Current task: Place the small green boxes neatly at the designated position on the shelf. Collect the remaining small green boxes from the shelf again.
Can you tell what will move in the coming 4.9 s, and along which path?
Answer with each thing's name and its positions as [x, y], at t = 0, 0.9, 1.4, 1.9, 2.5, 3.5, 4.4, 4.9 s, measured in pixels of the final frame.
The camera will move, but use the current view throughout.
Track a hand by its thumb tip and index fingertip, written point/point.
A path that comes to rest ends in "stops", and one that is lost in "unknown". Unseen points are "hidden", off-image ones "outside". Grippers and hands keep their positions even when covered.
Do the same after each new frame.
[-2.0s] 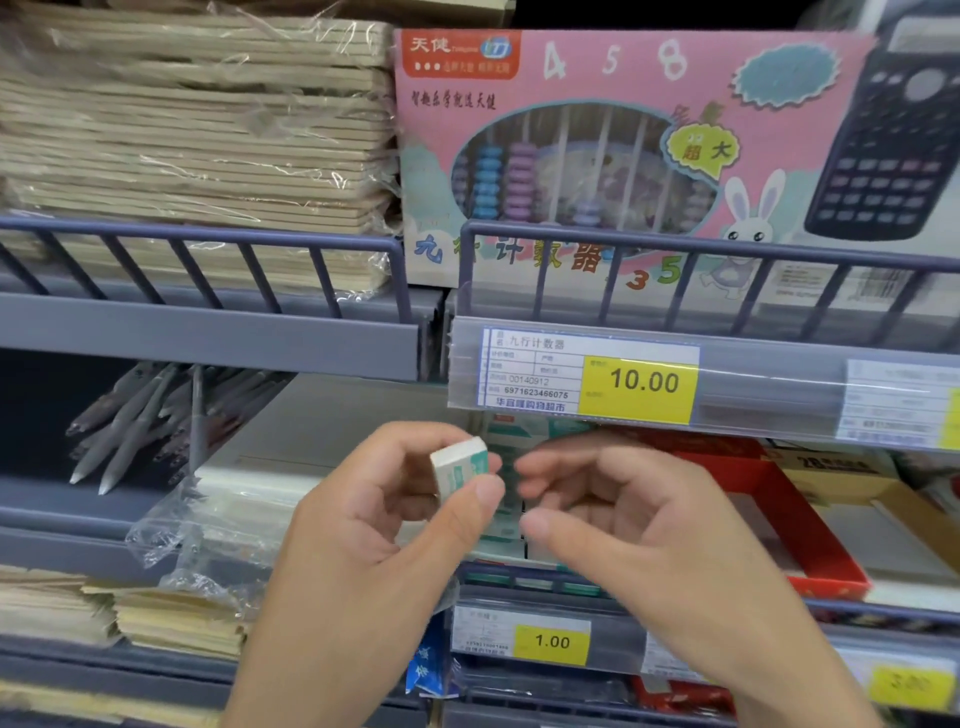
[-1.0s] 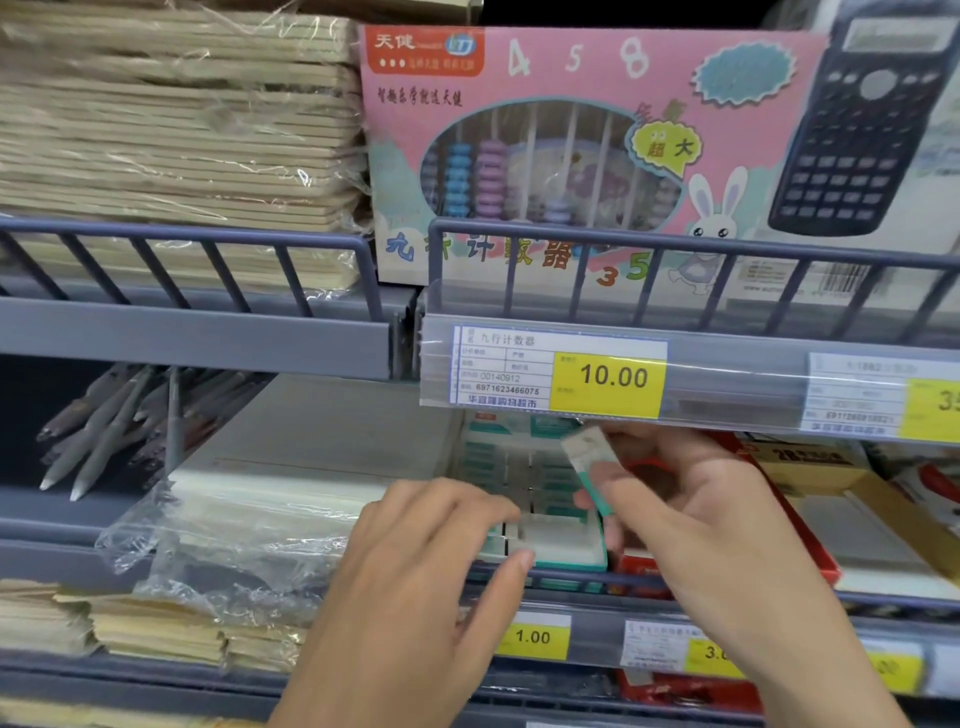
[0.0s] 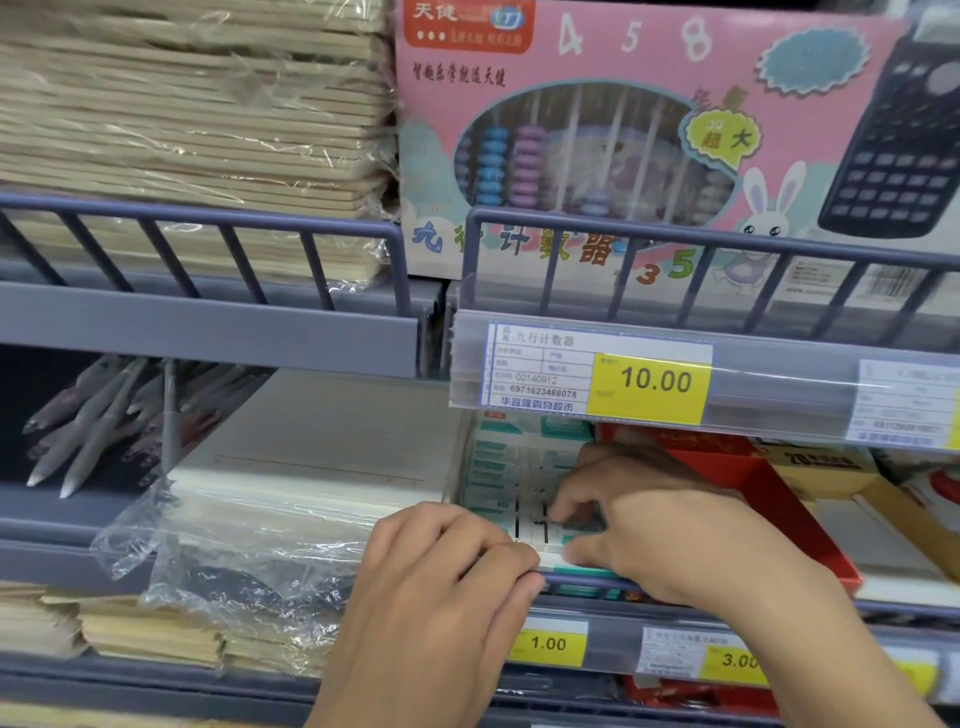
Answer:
left hand: [532, 574]/[528, 572] outside outside outside outside outside outside outside
right hand: [548, 536]/[538, 508] outside outside outside outside outside outside outside

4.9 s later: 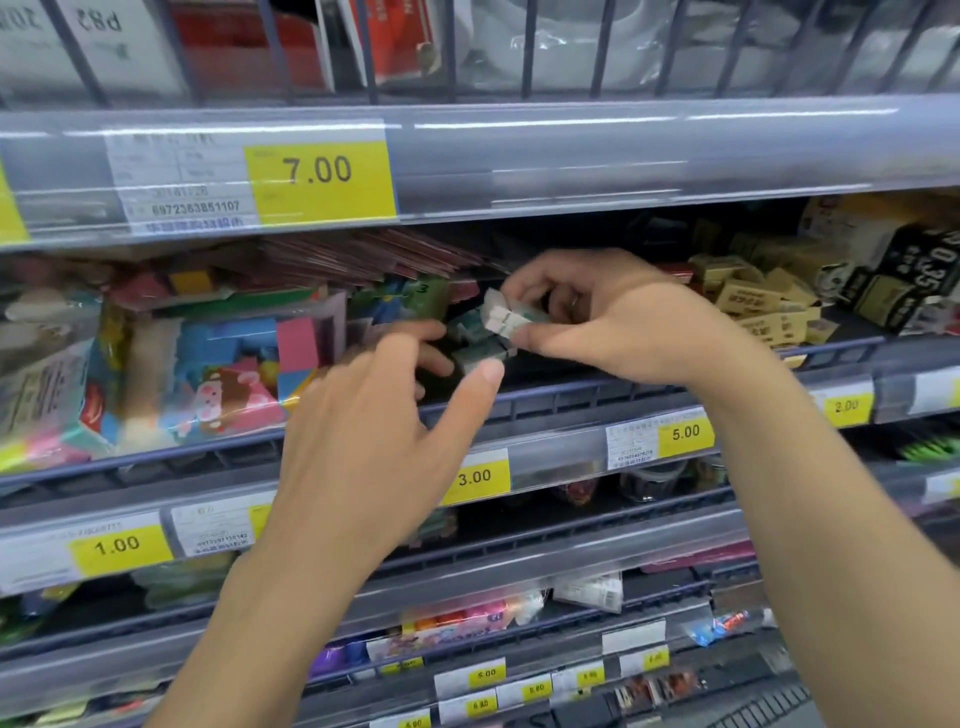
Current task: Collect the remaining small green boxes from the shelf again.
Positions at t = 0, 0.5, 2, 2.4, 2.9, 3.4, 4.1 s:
bunch of small green and white boxes: [501, 321] [425, 290] [400, 311] [394, 317] [386, 314] [390, 288] [392, 307]
left hand: [493, 356]/[454, 363] [446, 292]/[445, 345] [436, 309]/[417, 293] [447, 310]/[413, 277] [460, 306]/[416, 284] [455, 291]/[416, 279] [451, 306]/[423, 282]
right hand: [512, 332]/[503, 302] [453, 361]/[443, 288] [487, 320]/[458, 277] [488, 331]/[447, 304] [464, 342]/[470, 310] [413, 326]/[421, 263] [519, 307]/[518, 271]

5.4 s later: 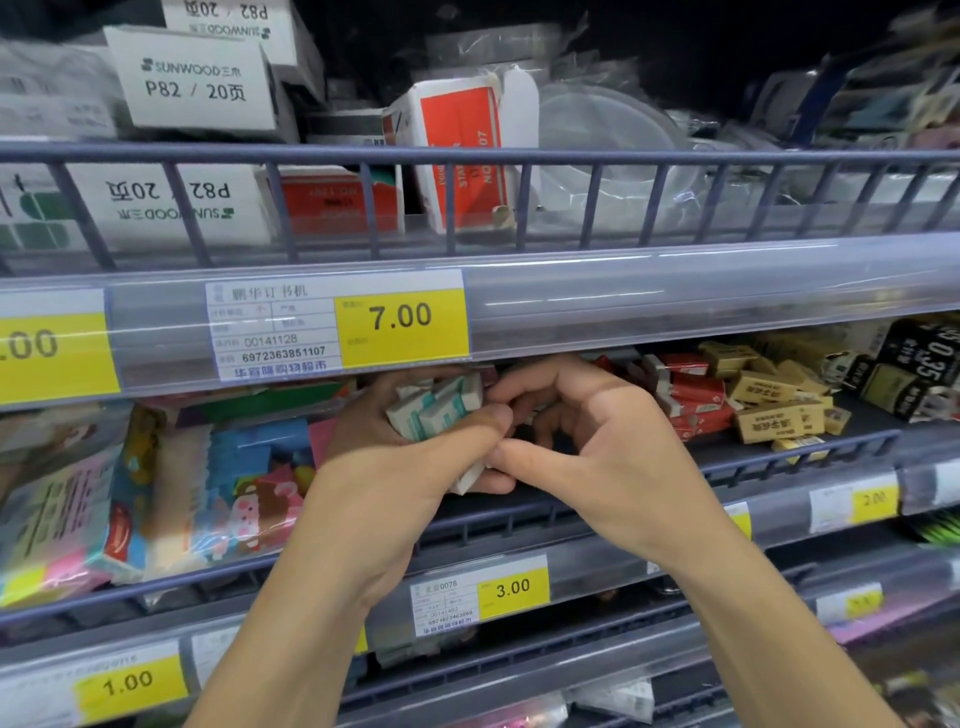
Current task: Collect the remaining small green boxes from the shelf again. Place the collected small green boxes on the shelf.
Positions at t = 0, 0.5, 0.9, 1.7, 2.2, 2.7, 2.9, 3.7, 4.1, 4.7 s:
bunch of small green and white boxes: [438, 416] [443, 424] [445, 423] [587, 727] outside outside outside hidden hidden hidden
small green and white box: hidden [539, 407] [541, 422] outside outside outside outside outside outside outside
left hand: [520, 423]/[492, 400] [498, 435]/[481, 404] [508, 418]/[481, 385] outside/[630, 710] outside outside outside unknown
right hand: [486, 449]/[488, 400] [561, 407]/[522, 371] [540, 428]/[514, 408] outside outside outside outside outside outside outside

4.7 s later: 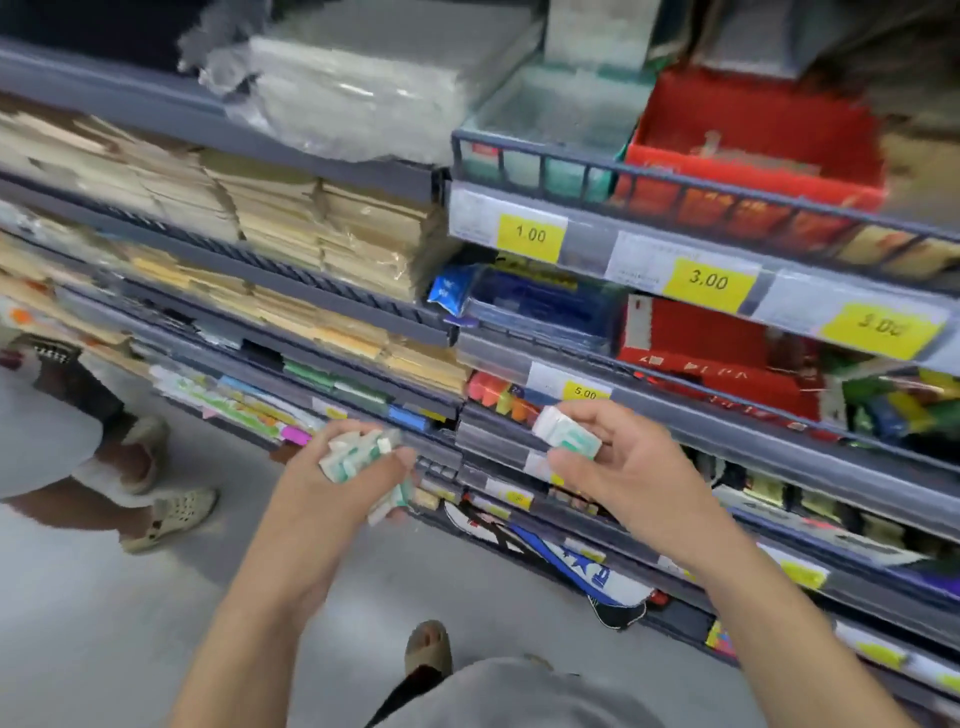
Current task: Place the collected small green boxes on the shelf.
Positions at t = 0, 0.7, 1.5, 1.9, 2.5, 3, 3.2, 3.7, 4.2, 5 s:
bunch of small green and white boxes: [362, 462] [423, 56] outside [393, 12] outside outside outside outside outside [393, 8]
small green and white box: [567, 434] [666, 117] [571, 122] stops
small green and white box: hidden hidden hidden hidden outside [521, 30] [584, 46] [550, 93] [546, 84] hidden
left hand: [411, 457]/[386, 439] [492, 40]/[467, 17] outside outside outside outside outside [433, 6]/outside outside [452, 21]/[442, 11]
right hand: [546, 453]/[542, 420] [642, 144]/[639, 92] [559, 116]/[559, 131] [557, 126]/[535, 134] [464, 58]/outside [513, 58]/outside [574, 63]/[567, 26] [552, 90]/[552, 78] [553, 81]/[546, 91] [463, 10]/[459, 4]

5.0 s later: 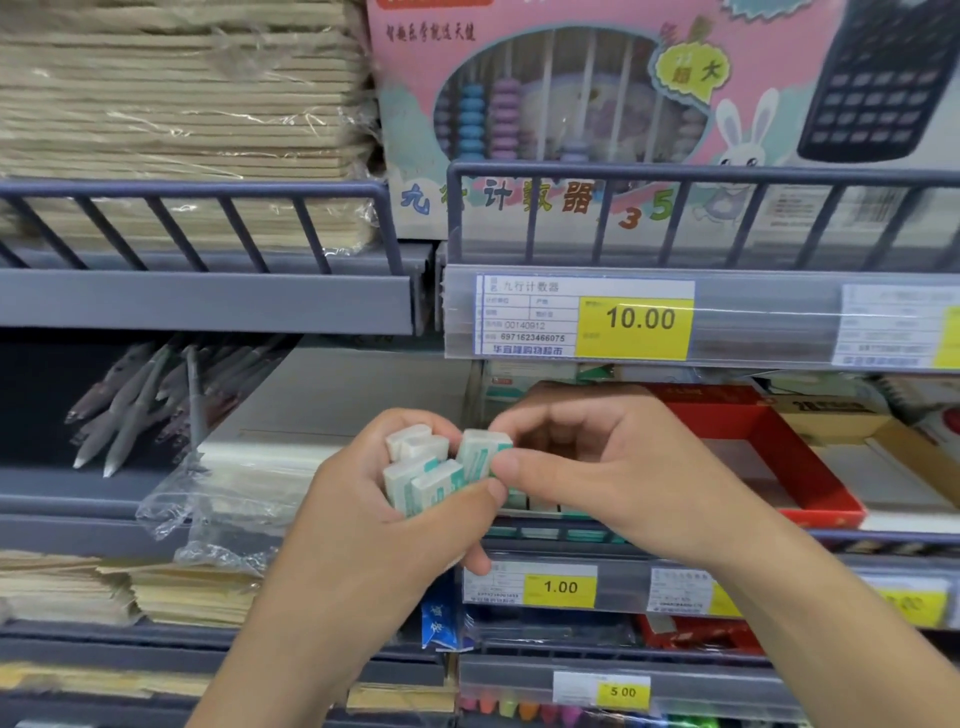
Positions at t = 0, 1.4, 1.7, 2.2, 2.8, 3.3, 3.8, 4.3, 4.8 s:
bunch of small green and white boxes: [423, 474] [435, 479] [435, 479] [441, 476] [444, 470] [440, 480] [399, 455] [388, 448] [402, 446]
small green and white box: [485, 456] [574, 418] [572, 410] [574, 411] hidden hidden hidden hidden hidden
small green and white box: hidden hidden hidden hidden [489, 515] [537, 459] [555, 417] [512, 445] [508, 433]
left hand: [501, 493]/[464, 455] [518, 493]/[483, 462] [517, 497]/[481, 467] [529, 494]/[479, 462] [491, 427]/[485, 475] [517, 474]/[499, 465] [474, 446]/[457, 450] [433, 465]/[439, 422] [462, 458]/[448, 426]
right hand: [496, 464]/[484, 452] [580, 403]/[572, 390] [575, 400]/[567, 395] [552, 405]/[553, 402] [496, 506]/[505, 483] [532, 473]/[534, 442] [559, 402]/[563, 398] [515, 447]/[490, 425] [516, 435]/[497, 427]

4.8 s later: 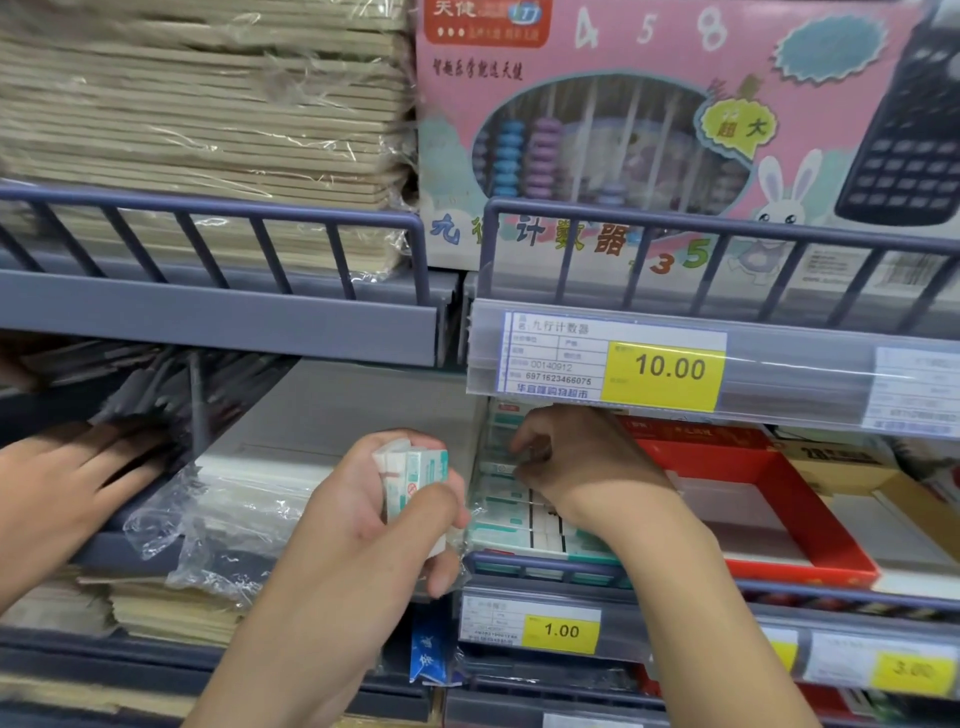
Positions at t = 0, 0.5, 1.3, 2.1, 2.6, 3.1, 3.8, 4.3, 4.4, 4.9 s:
bunch of small green and white boxes: [413, 477] [442, 493] [449, 491] [438, 483] [448, 495] [411, 503] [400, 508] [455, 485] [460, 482] [626, 457]
small green and white box: hidden [468, 489] [560, 491] [590, 465] hidden hidden hidden hidden hidden hidden
small green and white box: hidden hidden hidden [462, 482] [510, 490] [551, 477] [511, 480] hidden hidden hidden
left hand: [473, 494]/[460, 459] [495, 489]/[480, 478] [522, 490]/[503, 488] [470, 461]/[483, 463] [504, 494]/[497, 482] [425, 462]/[466, 464] [425, 446]/[424, 465] [483, 485]/[467, 464] [482, 483]/[474, 463] [553, 517]/[542, 485]
right hand: [522, 465]/[502, 455] [531, 482]/[507, 451] [571, 516]/[568, 471] [579, 461]/[568, 456] [548, 490]/[527, 437] [568, 499]/[566, 463] [514, 463]/[507, 457] [509, 480]/[492, 453] [505, 492]/[495, 472] [648, 457]/[622, 420]

